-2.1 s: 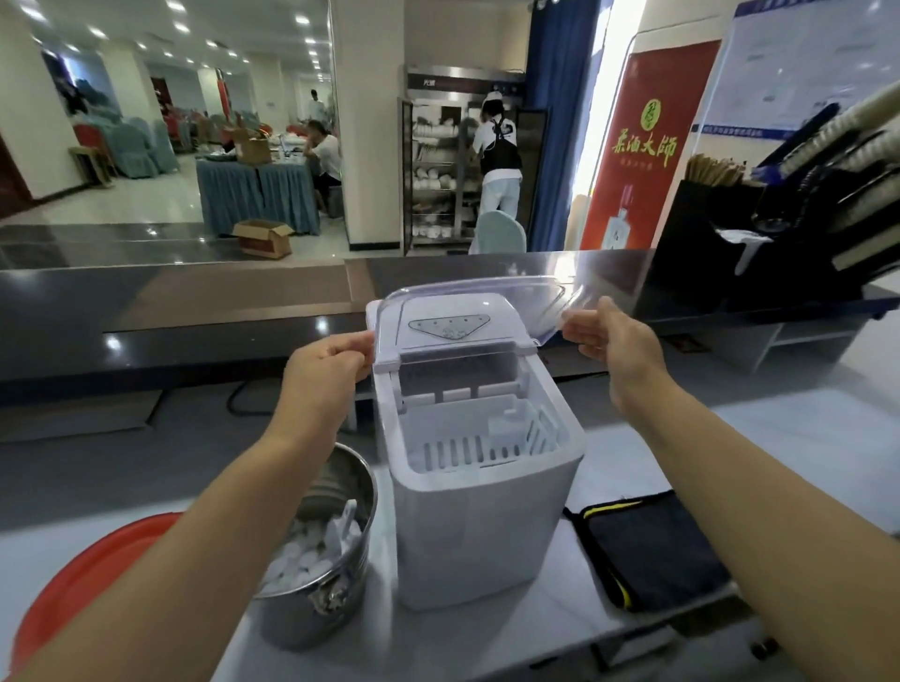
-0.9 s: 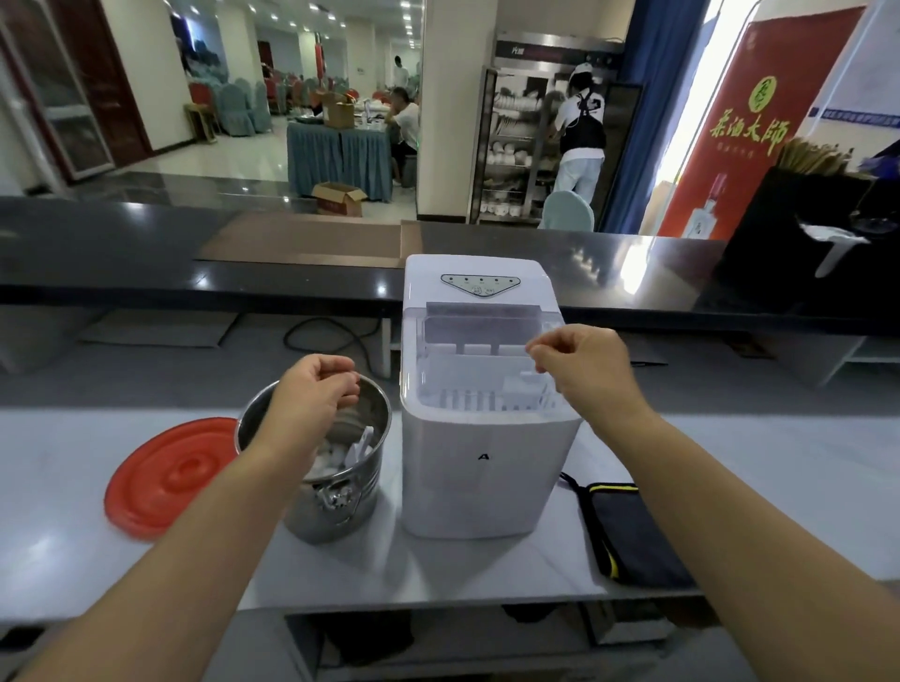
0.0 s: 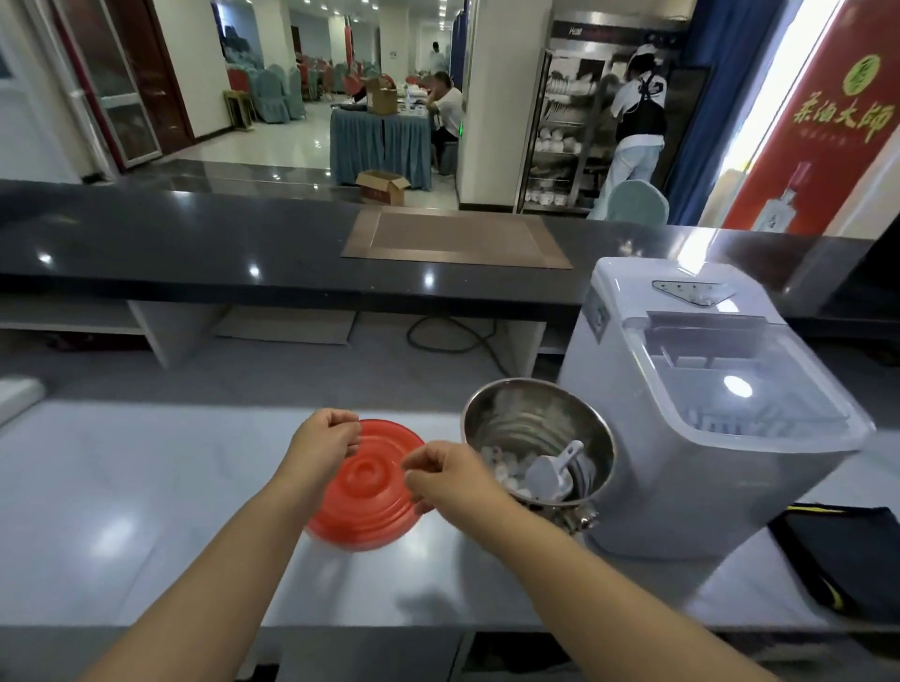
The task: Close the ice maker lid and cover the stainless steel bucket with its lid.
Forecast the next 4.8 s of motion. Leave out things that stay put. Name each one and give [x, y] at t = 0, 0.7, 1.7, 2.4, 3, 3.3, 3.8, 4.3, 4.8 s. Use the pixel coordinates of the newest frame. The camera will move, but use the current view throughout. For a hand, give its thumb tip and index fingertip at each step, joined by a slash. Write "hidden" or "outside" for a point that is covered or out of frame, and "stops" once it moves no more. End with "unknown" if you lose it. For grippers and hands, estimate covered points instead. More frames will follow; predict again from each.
red round bucket lid: [366, 480] [361, 479] [424, 327] [526, 396] [533, 437] [539, 440] [539, 442] [540, 475] [675, 620]
stainless steel bucket: [537, 461] [537, 461] [537, 461] [537, 461] [537, 461] [537, 461] [508, 520] [516, 568] outside
left hand: [352, 428]/[358, 422] [312, 468]/[311, 457] [313, 314]/[348, 315] [445, 373]/[455, 356] [460, 392]/[465, 383] [472, 404]/[473, 396] [480, 409]/[485, 415] [476, 458]/[481, 462] [609, 620]/[620, 635]
right hand: [412, 483]/[401, 474] [400, 508]/[395, 501] [511, 346]/[506, 340] [637, 425]/[620, 413] [650, 469]/[640, 460] [609, 472]/[606, 465] [598, 472]/[589, 469] [613, 512]/[609, 516] outside

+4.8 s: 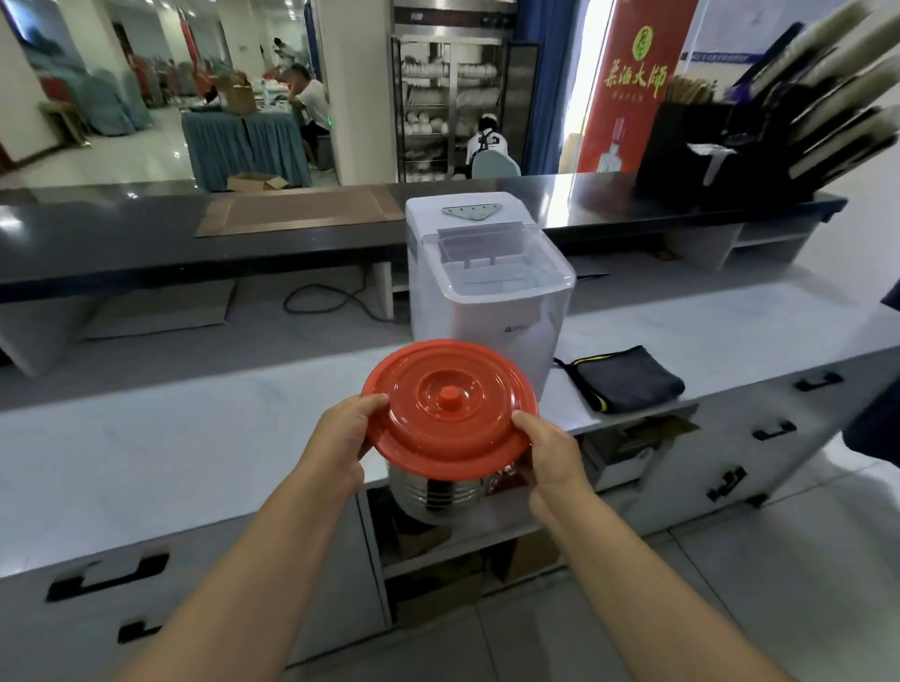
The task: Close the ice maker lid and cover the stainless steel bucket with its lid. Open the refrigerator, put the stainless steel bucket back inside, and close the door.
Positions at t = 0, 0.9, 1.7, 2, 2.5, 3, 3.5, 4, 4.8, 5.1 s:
red round bucket lid: [450, 405] [774, 437] outside outside outside outside outside outside outside outside
stainless steel bucket: [444, 489] [822, 501] outside outside outside outside outside [889, 318] [877, 322] [877, 322]
left hand: [388, 398]/[391, 401] [763, 409]/[762, 409] outside outside outside outside outside outside/[899, 251] outside outside
right hand: [511, 415]/[506, 417] [893, 473]/[897, 479] outside outside outside outside outside outside outside outside

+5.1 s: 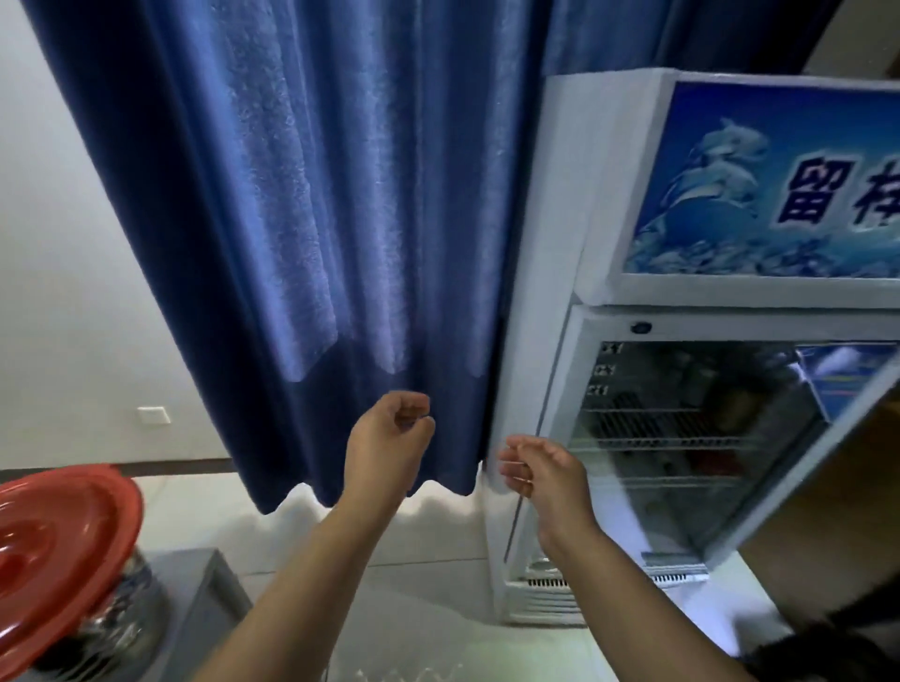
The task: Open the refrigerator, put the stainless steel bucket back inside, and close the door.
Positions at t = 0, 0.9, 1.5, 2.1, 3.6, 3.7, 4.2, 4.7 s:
glass refrigerator door: [682, 450] [704, 434] [715, 460] [768, 541] outside outside outside outside
left hand: [426, 421]/[431, 402] [616, 311]/[590, 309] [619, 339]/[599, 339] [714, 429]/[731, 427] outside outside outside [810, 644]/[838, 608]
right hand: [518, 452]/[505, 443] [668, 395]/[661, 387] [677, 427]/[670, 416] [772, 550]/[761, 529] outside outside outside [899, 625]/outside

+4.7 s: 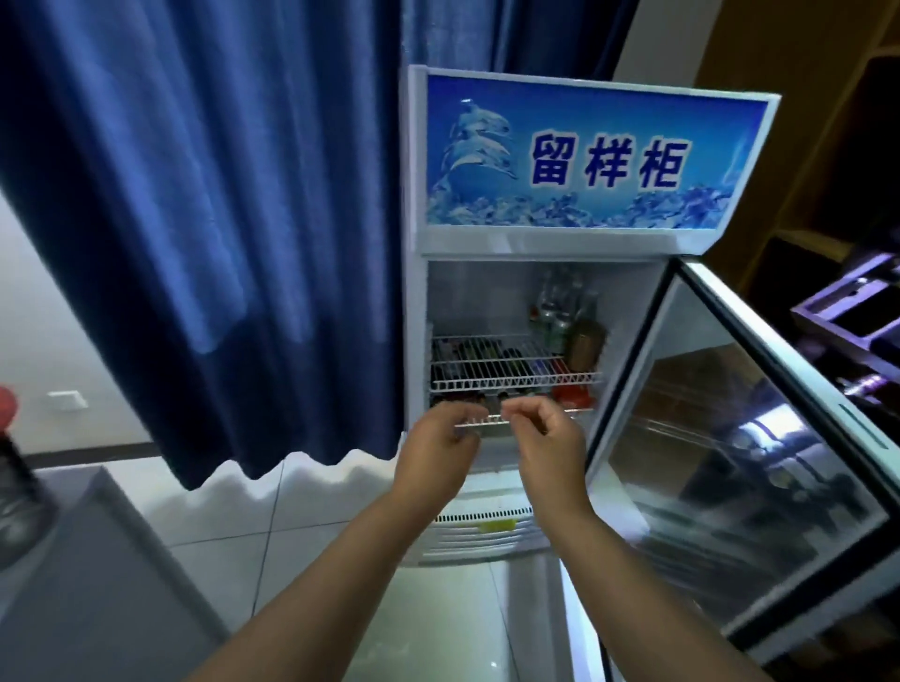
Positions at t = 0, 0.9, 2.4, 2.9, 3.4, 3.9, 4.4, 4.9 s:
red round bucket lid: [4, 408] [4, 408] outside outside [67, 427] [281, 401] [443, 384] [490, 346]
stainless steel bucket: [17, 503] [17, 503] [1, 548] outside [78, 516] [278, 479] [439, 451] [480, 402]
left hand: [470, 435]/[491, 412] outside outside outside outside [217, 377]/[221, 378] [406, 368]/[406, 368] [463, 328]/[456, 329]
right hand: [509, 410]/[499, 407] [61, 404]/[20, 405] outside outside [55, 414]/[61, 419] [298, 394]/[298, 398] [477, 381]/[483, 386] [523, 341]/[524, 348]

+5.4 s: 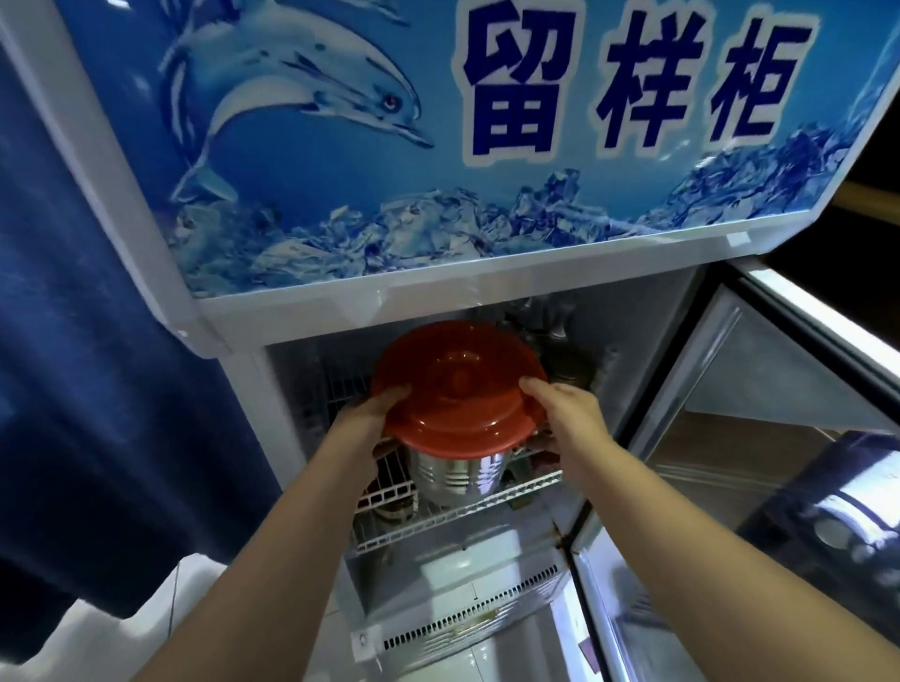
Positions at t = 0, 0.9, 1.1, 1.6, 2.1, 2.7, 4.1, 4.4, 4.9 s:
red round bucket lid: [460, 385] [447, 363] [447, 363] [450, 364] [445, 370] stops
stainless steel bucket: [458, 468] [450, 429] [449, 429] [449, 427] [440, 426] stops
glass refrigerator door: [752, 492] [752, 492] [752, 492] [752, 492] [752, 492] [752, 492] outside outside outside
left hand: [410, 385]/[393, 392] [410, 367]/[401, 372] [410, 368]/[403, 371] [410, 377]/[399, 384] [483, 399]/[477, 411] [831, 560]/[836, 541] unknown
right hand: [516, 381]/[523, 394] [490, 356]/[494, 356] [492, 356]/[495, 358] [515, 370]/[505, 383] [567, 427]/[562, 431] outside unknown

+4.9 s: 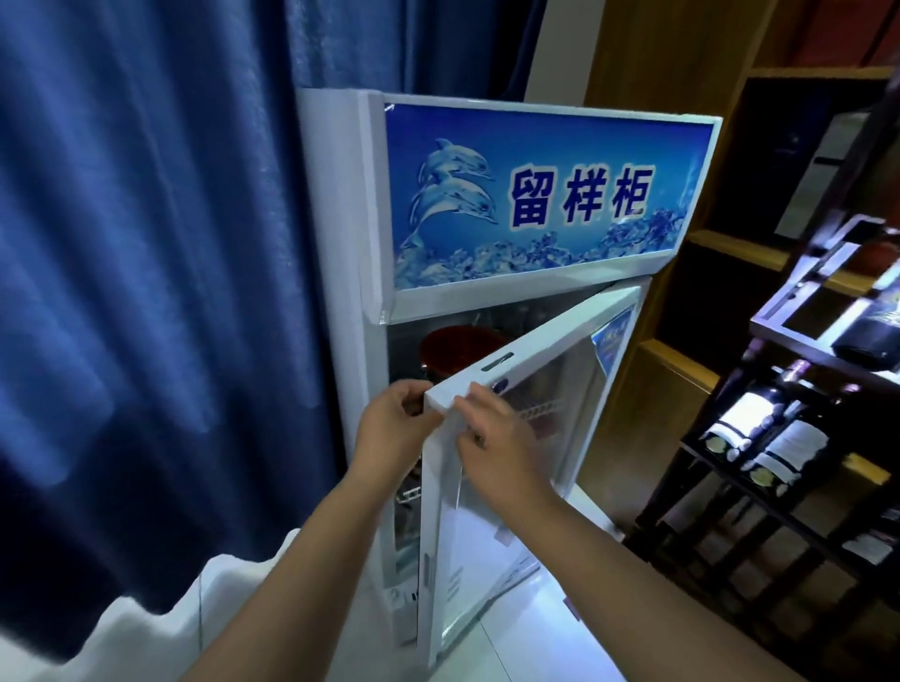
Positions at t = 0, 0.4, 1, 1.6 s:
glass refrigerator door: [517, 471] [497, 455] [498, 440] [494, 437]
left hand: [442, 411]/[440, 393] [403, 361]/[391, 350] [381, 337]/[361, 317] [380, 335]/[358, 315]
right hand: [461, 426]/[453, 390] [406, 411]/[407, 362] [407, 378]/[399, 351] [412, 386]/[402, 364]

